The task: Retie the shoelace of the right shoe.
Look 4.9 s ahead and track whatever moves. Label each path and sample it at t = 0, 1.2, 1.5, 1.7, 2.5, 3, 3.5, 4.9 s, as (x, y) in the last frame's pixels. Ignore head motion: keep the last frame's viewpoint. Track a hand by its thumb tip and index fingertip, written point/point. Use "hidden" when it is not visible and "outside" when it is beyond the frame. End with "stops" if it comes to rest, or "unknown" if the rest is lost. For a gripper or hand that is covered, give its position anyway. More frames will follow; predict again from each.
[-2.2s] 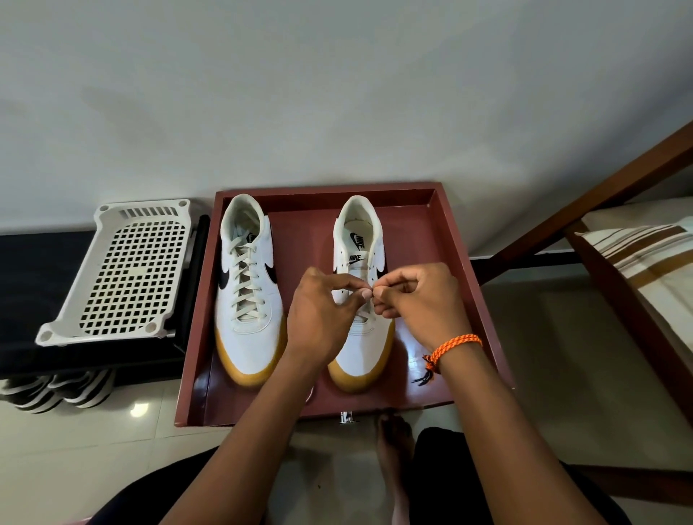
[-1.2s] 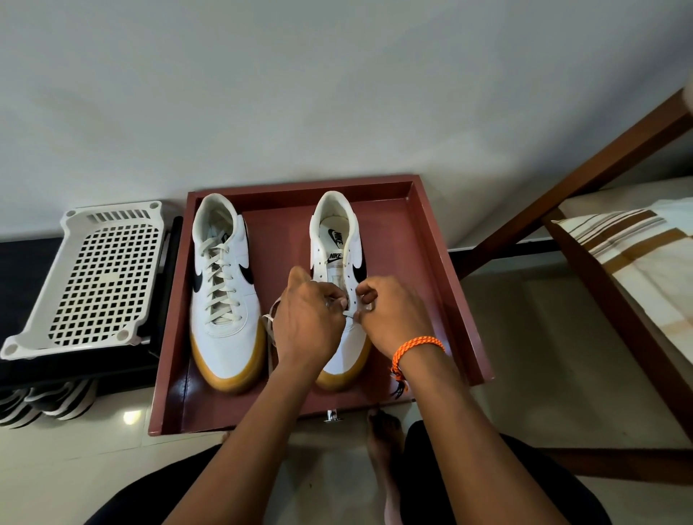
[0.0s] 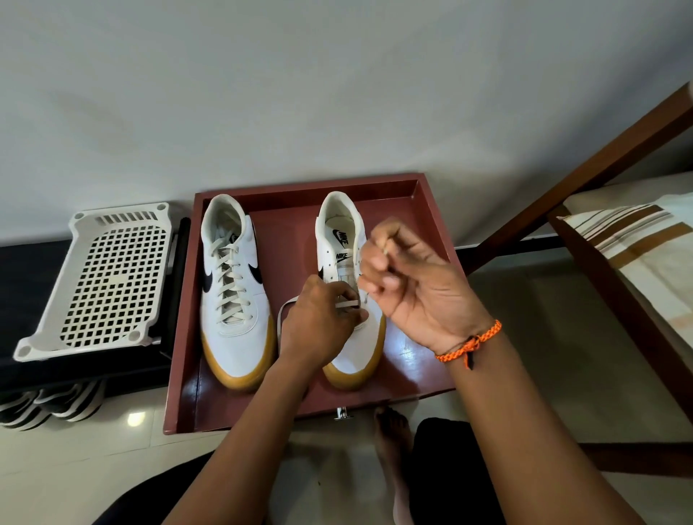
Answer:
white shoelace: (353, 303) (362, 299) (349, 306) (356, 308) (364, 298) (378, 303) (331, 301) (349, 272)
left hand: (363, 310)/(353, 301) (364, 309)/(354, 299) (366, 312)/(355, 297) (366, 314)/(355, 297) (366, 315)/(354, 298) (359, 312)/(322, 273) (332, 285)/(327, 309) (317, 269)/(335, 260)
right hand: (376, 250)/(375, 248) (421, 221)/(418, 248) (365, 295)/(368, 308) (368, 267)/(372, 288) (419, 219)/(425, 242) (400, 294)/(397, 289) (340, 300)/(333, 294) (381, 249)/(379, 248)

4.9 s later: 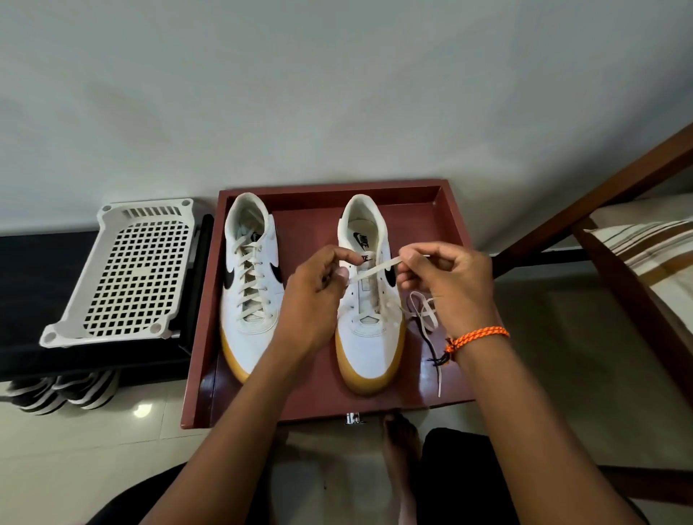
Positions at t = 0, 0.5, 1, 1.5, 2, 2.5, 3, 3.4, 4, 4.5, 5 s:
white shoelace: (374, 276) (378, 289) (377, 297) (376, 306) (380, 306) (388, 296) (372, 303) (397, 294) (413, 295) (375, 294) (354, 300)
left hand: (341, 271)/(359, 264) (372, 274)/(374, 277) (369, 285)/(365, 300) (369, 291)/(375, 300) (373, 296)/(378, 304) (386, 300)/(380, 300) (387, 314)/(379, 301) (390, 315)/(377, 300) (394, 317)/(399, 312) (337, 253)/(352, 261) (302, 246)/(315, 244)
right hand: (407, 254)/(405, 253) (406, 270)/(395, 272) (397, 293)/(385, 284) (395, 301)/(385, 287) (386, 304)/(385, 295) (410, 253)/(402, 252) (388, 292)/(392, 315) (489, 209)/(482, 216) (553, 203)/(549, 187) (411, 274)/(393, 269) (392, 355)/(386, 361)

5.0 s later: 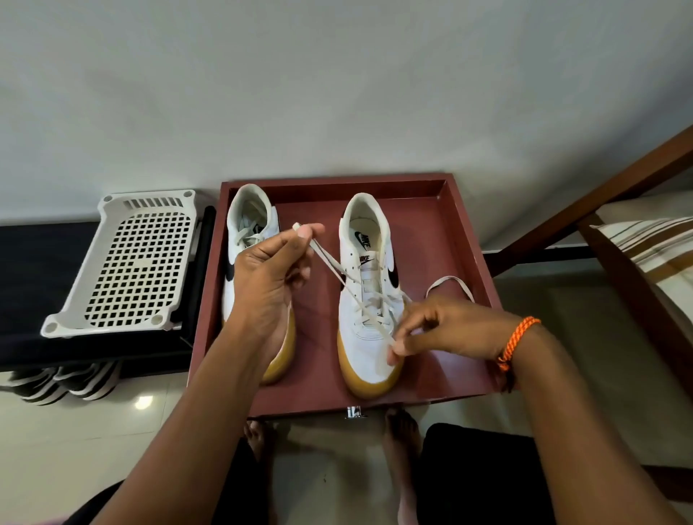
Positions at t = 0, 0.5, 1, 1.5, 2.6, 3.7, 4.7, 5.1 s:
white shoelace: (357, 292) (360, 298) (366, 306) (370, 310) (360, 303) (347, 292) (348, 290) (343, 291)
left hand: (305, 237)/(319, 236) (330, 256)/(338, 264) (361, 290)/(371, 308) (367, 292)/(380, 309) (346, 293)/(350, 295) (265, 227)/(269, 219) (324, 260)/(334, 269) (246, 213)/(261, 210)
right hand: (395, 349)/(390, 355) (377, 322)/(383, 340) (358, 267)/(357, 283) (364, 266)/(358, 281) (366, 299)/(358, 292) (364, 297)/(372, 303) (368, 305)/(372, 302) (365, 307)/(371, 304)

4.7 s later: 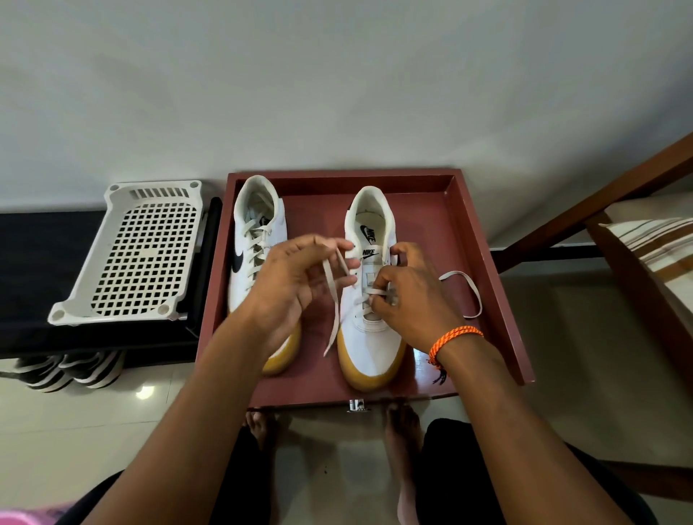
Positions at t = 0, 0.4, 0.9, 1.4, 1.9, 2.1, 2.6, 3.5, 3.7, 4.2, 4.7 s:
white shoelace: (355, 284) (350, 284) (365, 295) (352, 278) (373, 247) (367, 254) (376, 280) (380, 288) (378, 289) (384, 290) (394, 288)
left hand: (332, 252)/(342, 262) (257, 203)/(273, 200) (357, 291)/(343, 300) (354, 257)/(355, 275) (279, 208)/(305, 222) (272, 232)/(294, 237) (374, 258)/(383, 253) (376, 269)/(370, 268) (376, 272)/(374, 272) (390, 283)/(377, 275) (392, 288)/(377, 277)
right hand: (373, 299)/(378, 296) (371, 301)/(377, 298) (373, 303)/(376, 295) (345, 286)/(351, 277) (477, 214)/(469, 217) (459, 223)/(454, 222) (390, 255)/(389, 252) (394, 278)/(392, 263) (392, 283)/(389, 268) (396, 265)/(392, 265) (431, 237)/(418, 253)

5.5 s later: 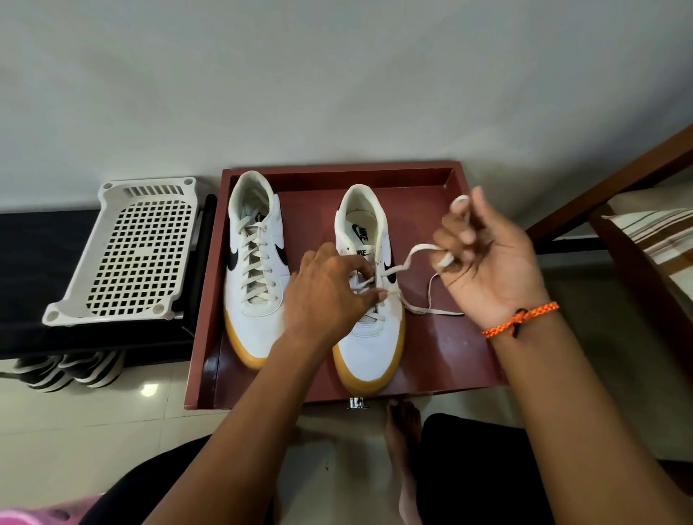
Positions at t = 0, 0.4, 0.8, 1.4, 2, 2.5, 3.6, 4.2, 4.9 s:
white shoelace: (390, 275) (377, 282) (404, 283) (348, 280) (353, 275) (351, 282) (362, 284) (359, 285) (354, 284)
left hand: (388, 291)/(370, 272) (387, 291)/(368, 274) (396, 294)/(395, 284) (291, 231)/(304, 234) (338, 241)/(350, 246) (300, 225)/(316, 227) (342, 266)/(344, 273) (336, 276)/(344, 282) (344, 277)/(347, 278)
right hand: (469, 195)/(454, 216) (390, 266)/(394, 284) (437, 254)/(423, 256) (387, 305)/(383, 311) (344, 260)/(344, 286) (387, 328)/(392, 339) (375, 253)/(369, 252) (368, 271)/(366, 267) (356, 274)/(351, 273)

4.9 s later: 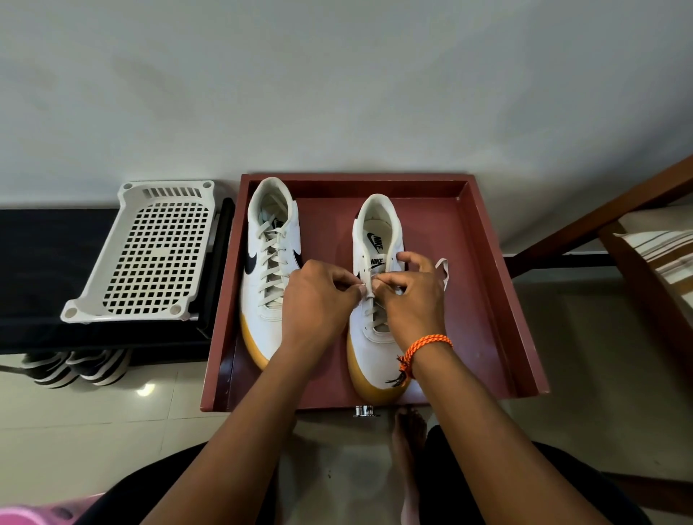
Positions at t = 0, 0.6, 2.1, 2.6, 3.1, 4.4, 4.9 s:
white shoelace: (370, 292) (369, 274) (382, 293) (378, 291) (386, 274) (389, 280) (392, 290)
left hand: (362, 285)/(364, 286) (345, 253)/(351, 255) (382, 276)/(357, 300) (348, 273)/(347, 298) (354, 232)/(378, 256) (387, 250)/(390, 251) (384, 261)/(386, 269)
right hand: (373, 282)/(367, 281) (380, 285)/(380, 290) (385, 291)/(394, 259) (415, 277)/(411, 280) (414, 234)/(408, 229) (413, 253)/(405, 255) (405, 271)/(401, 257)

